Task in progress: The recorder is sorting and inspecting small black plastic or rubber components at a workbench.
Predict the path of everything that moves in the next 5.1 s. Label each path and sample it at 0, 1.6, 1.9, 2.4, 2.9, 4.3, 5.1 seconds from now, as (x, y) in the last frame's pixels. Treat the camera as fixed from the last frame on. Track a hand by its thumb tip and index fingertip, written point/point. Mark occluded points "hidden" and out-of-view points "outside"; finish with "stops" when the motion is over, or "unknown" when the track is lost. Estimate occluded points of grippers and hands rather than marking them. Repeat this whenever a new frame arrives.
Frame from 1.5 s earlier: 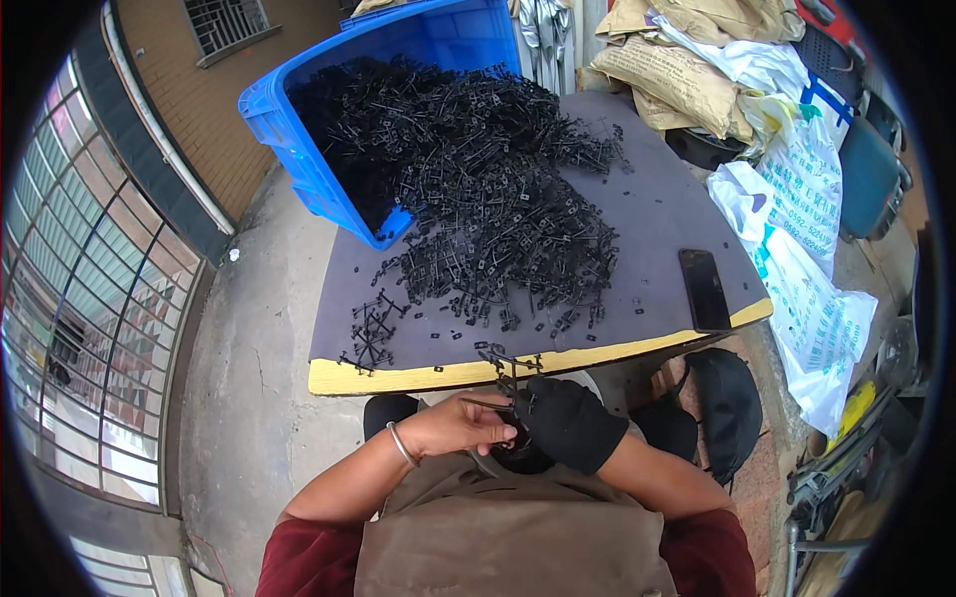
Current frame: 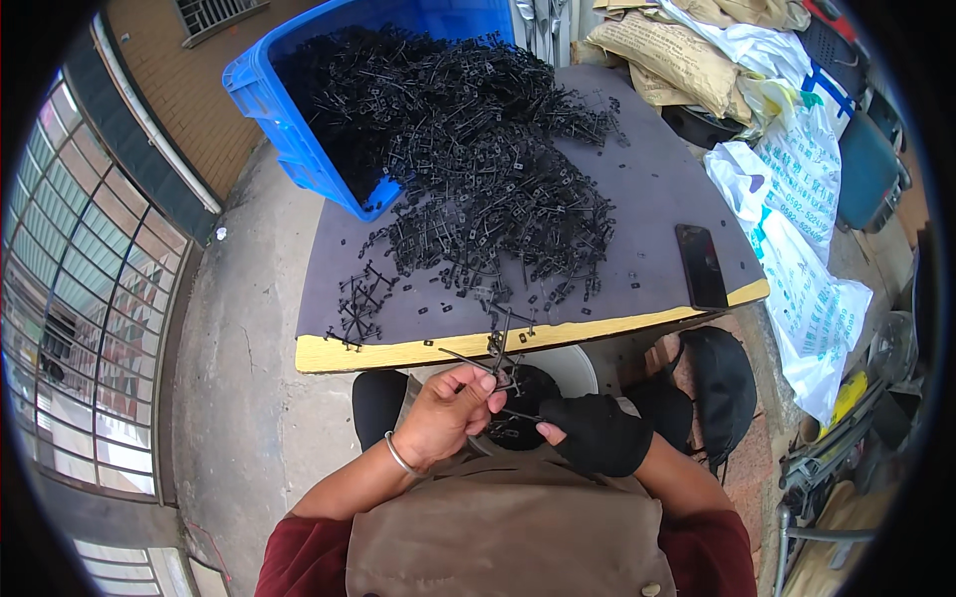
black plastic sprue with clips: (497, 366) (522, 350) (462, 359) (454, 380) (464, 354) (476, 367) (463, 336)
left hand: (489, 373)/(498, 384) (450, 360)/(443, 330) (482, 367)/(500, 363) (454, 364)/(468, 367) (484, 361)/(500, 356) (446, 364)/(465, 384) (472, 344)/(480, 343)
right hand: (542, 426)/(549, 422) (530, 399)/(535, 389) (508, 411)/(511, 400) (562, 445)/(569, 441) (526, 385)/(514, 356) (528, 391)/(527, 372) (512, 393)/(513, 385)

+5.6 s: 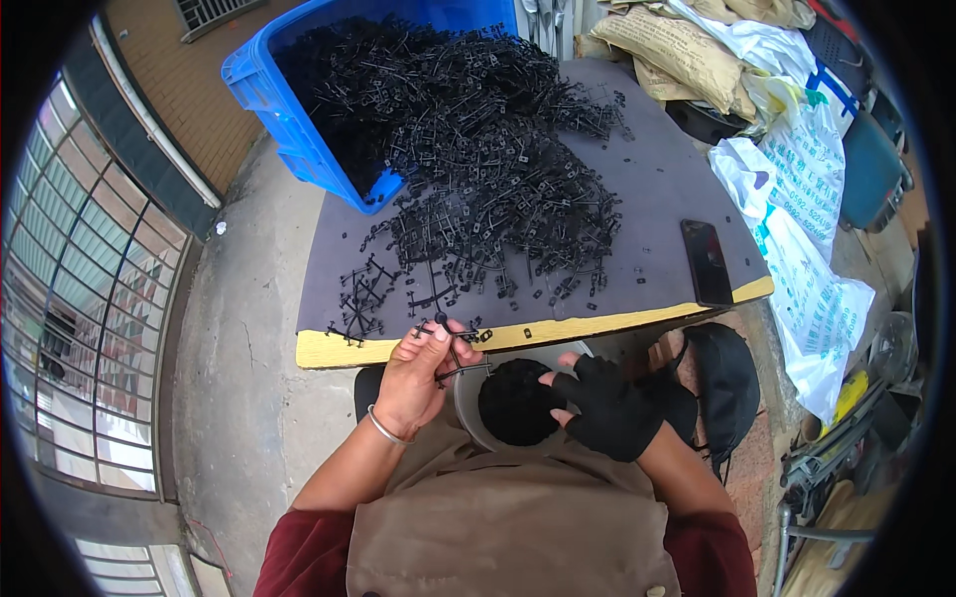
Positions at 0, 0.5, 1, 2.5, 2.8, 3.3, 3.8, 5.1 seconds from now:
black plastic sprue with clips: (447, 328) (504, 357) (352, 302) hidden hidden hidden hidden hidden
bunch of black plastic sprues: hidden hidden hidden (455, 253) (439, 271) (450, 326) (465, 326) (463, 348)
left hand: (440, 327)/(452, 330) (502, 371)/(507, 374) (352, 302)/(355, 307) (449, 240)/(451, 239) (425, 250)/(428, 259) (428, 283)/(444, 301) (454, 285)/(458, 304) (458, 306)/(469, 337)
right hand: (559, 410)/(555, 390) (522, 381)/(520, 374) (559, 406)/(557, 392) (531, 309)/(526, 285) (551, 280)/(546, 255) (518, 371)/(523, 366) (519, 354)/(514, 327) (557, 359)/(546, 339)

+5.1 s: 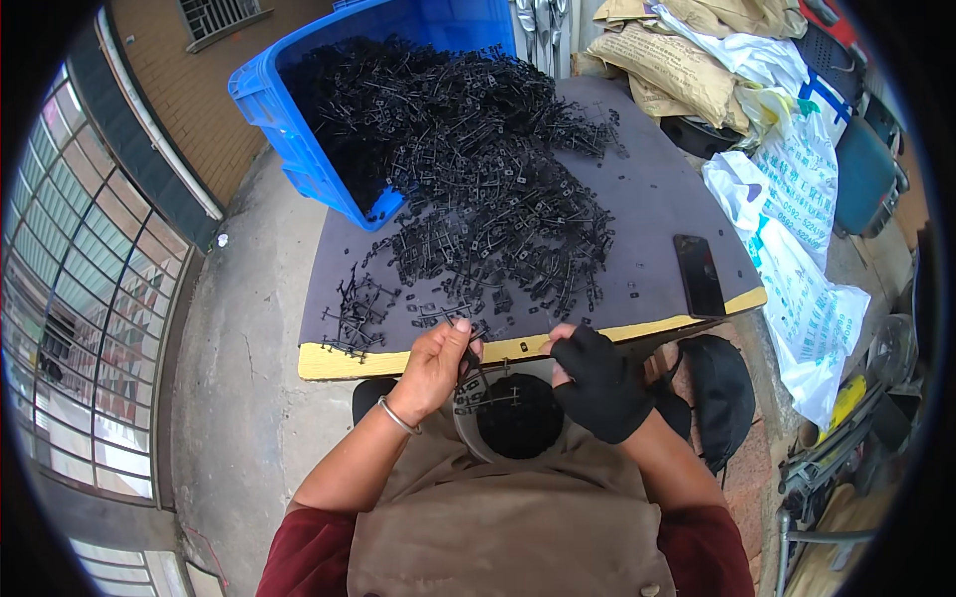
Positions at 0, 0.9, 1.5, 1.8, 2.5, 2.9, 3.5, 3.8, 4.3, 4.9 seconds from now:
bunch of black plastic sprues: (469, 363) (458, 375) (489, 374) (496, 380) (463, 369) (483, 365) (458, 342) (412, 322) (489, 352) (480, 353)
left hand: (464, 322)/(475, 352) (452, 342)/(456, 371) (492, 354)/(489, 378) (503, 388)/(490, 399) (470, 364)/(455, 377) (463, 350)/(465, 325) (469, 343)/(482, 359) (415, 312)/(435, 326) (496, 363)/(506, 385) (480, 368)/(489, 389)
right hand: (559, 372)/(548, 354) (557, 415)/(554, 406) (522, 368)/(523, 334) (517, 386)/(519, 372) (568, 391)/(563, 373) (531, 381)/(536, 371) (522, 408)/(527, 404) (551, 422)/(548, 413) (509, 381)/(507, 368) (542, 370)/(539, 347)

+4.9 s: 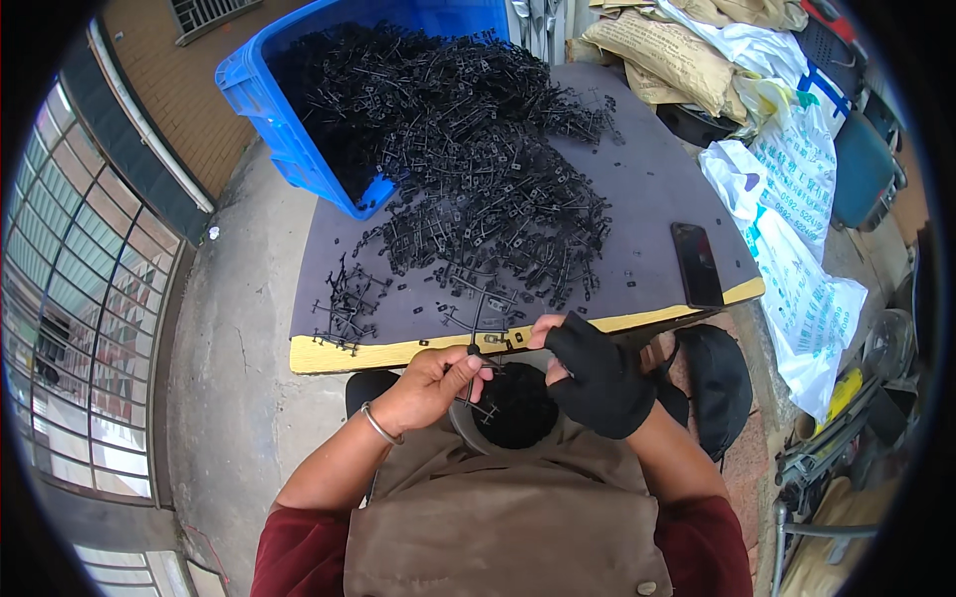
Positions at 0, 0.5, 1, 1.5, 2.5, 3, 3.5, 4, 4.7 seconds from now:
bunch of black plastic sprues: (478, 346) (486, 382) (479, 365) (426, 356) hidden hidden hidden hidden hidden
tangled bunch of black plastic sprues: hidden hidden hidden hidden (552, 271) (490, 298) (470, 325) (435, 346) (463, 377)
left hand: (479, 361)/(487, 382) (475, 361)/(483, 369) (474, 352)/(485, 364) (407, 350)/(414, 368) (411, 302)/(404, 285) (482, 291)/(494, 286) (456, 309)/(473, 312) (442, 334)/(454, 344) (475, 369)/(485, 376)
right hand: (542, 363)/(539, 339) (523, 395)/(528, 391) (513, 358)/(515, 334) (572, 422)/(570, 418) (571, 245)/(561, 248) (551, 302)/(543, 264) (514, 326)/(496, 294) (524, 285)/(533, 282) (494, 362)/(487, 345)

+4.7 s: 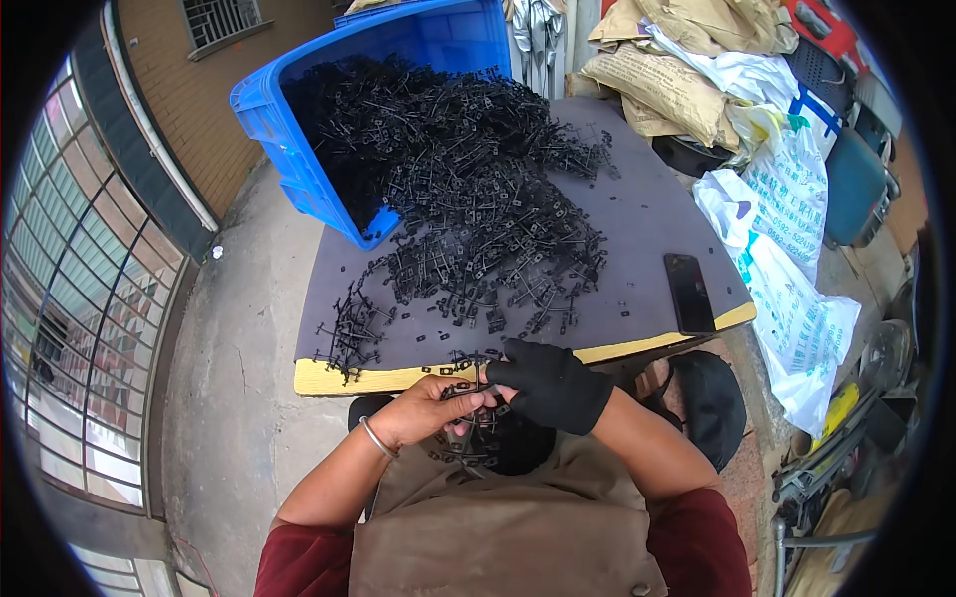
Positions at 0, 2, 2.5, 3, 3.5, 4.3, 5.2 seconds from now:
tangled bunch of black plastic sprues: (472, 406) (455, 373) (467, 386) (473, 391) (475, 398) (461, 387) (482, 422)
left hand: (484, 398)/(492, 405) (449, 349)/(461, 357) (482, 392)/(482, 372) (480, 401)/(482, 387) (476, 400)/(475, 386) (475, 389)/(474, 365) (449, 374)/(451, 385)
right hand: (501, 392)/(495, 376) (547, 396)/(543, 379) (493, 396)/(487, 369) (498, 413)/(501, 406) (555, 450)/(554, 443) (511, 434)/(511, 427) (517, 415)/(518, 407)

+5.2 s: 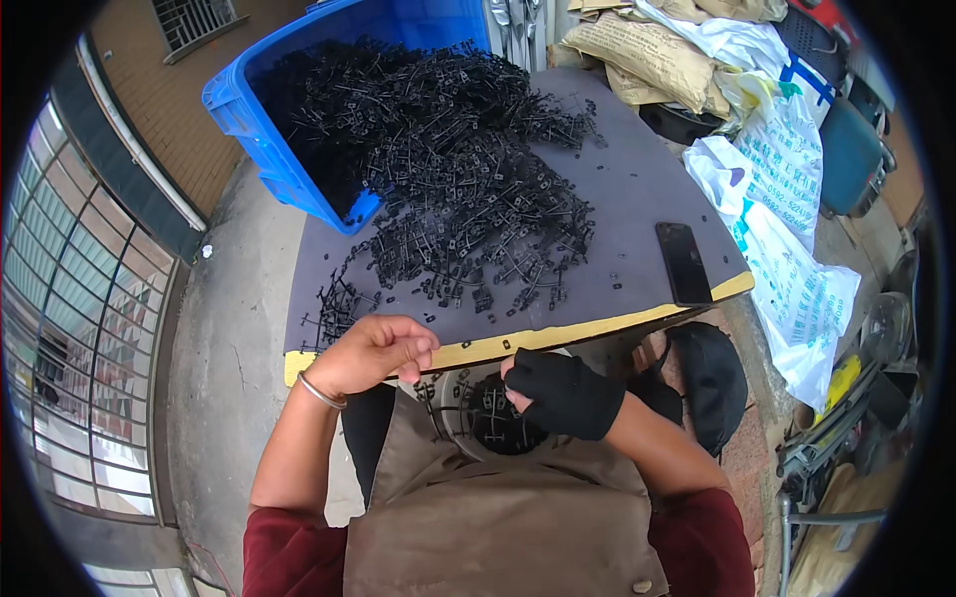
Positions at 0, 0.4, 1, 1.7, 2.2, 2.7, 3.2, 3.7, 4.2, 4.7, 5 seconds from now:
black smartphone: (683, 264) (683, 264) (683, 264) (683, 264) (683, 264) (636, 225) (618, 219) (605, 210) stops
tangled bunch of black plastic sprues: (475, 406) hidden hidden hidden (495, 435) (427, 375) (391, 309) (407, 329) (339, 323) (400, 317) (377, 351)
left hand: (436, 358)/(439, 369) (448, 440)/(450, 434) (398, 423)/(395, 419) (392, 425)/(390, 415) (467, 445)/(472, 401) (414, 392)/(417, 379) (379, 329)/(384, 311) (383, 349)/(406, 330) (343, 323)/(349, 340) (401, 310)/(402, 325) (385, 335)/(389, 349)
right hand: (510, 396)/(511, 388) (528, 441)/(531, 441) (520, 410)/(523, 409) (489, 401)/(491, 399) (493, 418)/(491, 409) (620, 235)/(651, 213) (553, 214)/(564, 196) (413, 339)/(396, 325) (446, 306)/(452, 315) (421, 280)/(424, 267) (426, 326)/(422, 317)

